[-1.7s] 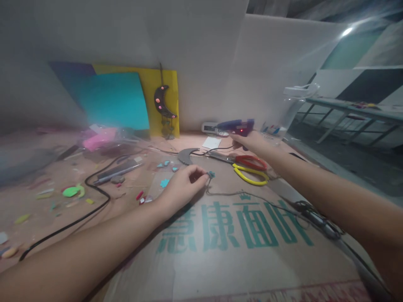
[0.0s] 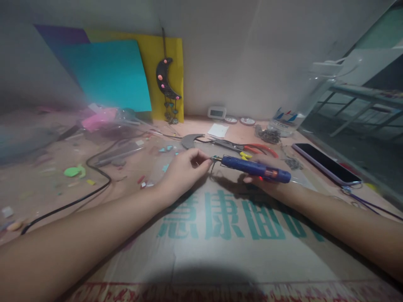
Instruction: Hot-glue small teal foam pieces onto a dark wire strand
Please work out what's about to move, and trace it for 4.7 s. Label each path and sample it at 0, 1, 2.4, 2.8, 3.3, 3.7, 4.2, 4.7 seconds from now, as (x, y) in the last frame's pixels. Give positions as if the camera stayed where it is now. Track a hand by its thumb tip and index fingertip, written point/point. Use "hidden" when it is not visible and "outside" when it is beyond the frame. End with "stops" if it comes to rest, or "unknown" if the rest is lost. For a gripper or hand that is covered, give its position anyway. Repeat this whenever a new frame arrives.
blue hot glue gun: (256, 169) (256, 169) (261, 170) (261, 171) (281, 144) (249, 107) (233, 120) (236, 121)
right hand: (241, 177)/(248, 173) (241, 175)/(248, 172) (242, 176)/(252, 174) (243, 177)/(251, 174) (264, 152)/(256, 158) (247, 115)/(247, 119) (235, 126)/(239, 126) (219, 157)/(228, 161)

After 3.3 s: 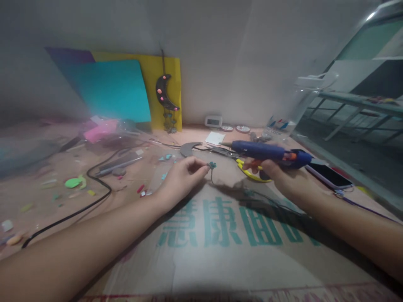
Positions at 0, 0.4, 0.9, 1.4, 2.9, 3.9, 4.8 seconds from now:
blue hot glue gun: (269, 154) (242, 118) (229, 129) stops
right hand: (256, 160)/(250, 165) (241, 125)/(241, 128) (231, 134)/(235, 134) (215, 165)/(224, 168) (215, 170)/(217, 171) stops

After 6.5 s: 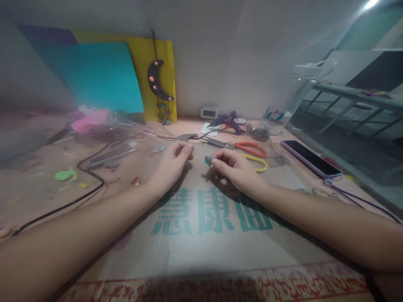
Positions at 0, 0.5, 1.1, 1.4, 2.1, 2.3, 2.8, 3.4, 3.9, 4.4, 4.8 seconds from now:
left hand: (193, 145)/(194, 151) (200, 153)/(197, 159) (204, 158)/(199, 162) (204, 159)/(203, 161) (206, 159)/(200, 163) (206, 159)/(202, 164) (202, 161)/(206, 161) (205, 160)/(201, 165) (205, 158)/(204, 164) (207, 161)/(206, 167) (207, 161)/(203, 166)

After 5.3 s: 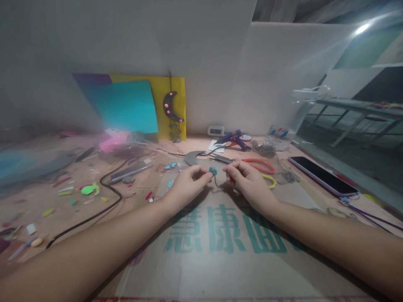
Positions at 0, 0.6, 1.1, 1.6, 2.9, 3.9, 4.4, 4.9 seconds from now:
left hand: (213, 175)/(210, 180) (214, 175)/(211, 181) (213, 176)/(211, 182) (215, 176)/(211, 183) (171, 131)/(169, 129) (175, 132)/(168, 133) (172, 138)/(168, 136) unknown
right hand: (227, 167)/(225, 171) (226, 175)/(227, 170) (230, 178)/(232, 173) (223, 174)/(222, 168) (221, 170)/(222, 178) (218, 175)/(219, 181) stops

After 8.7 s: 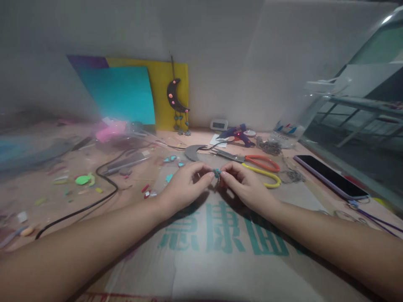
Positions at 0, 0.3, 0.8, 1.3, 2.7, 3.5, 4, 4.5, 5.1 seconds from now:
blue hot glue gun: (236, 133) (236, 133) (236, 133) (236, 133) (236, 133) (236, 133) (236, 133) (234, 133) (256, 137)
right hand: (220, 173)/(221, 177) (220, 174)/(220, 178) (220, 172)/(220, 171) (223, 173)/(218, 165) (223, 174)/(218, 165) (232, 161)/(230, 153) (256, 145)/(251, 139) (234, 142)/(238, 140) (244, 145)/(240, 145)

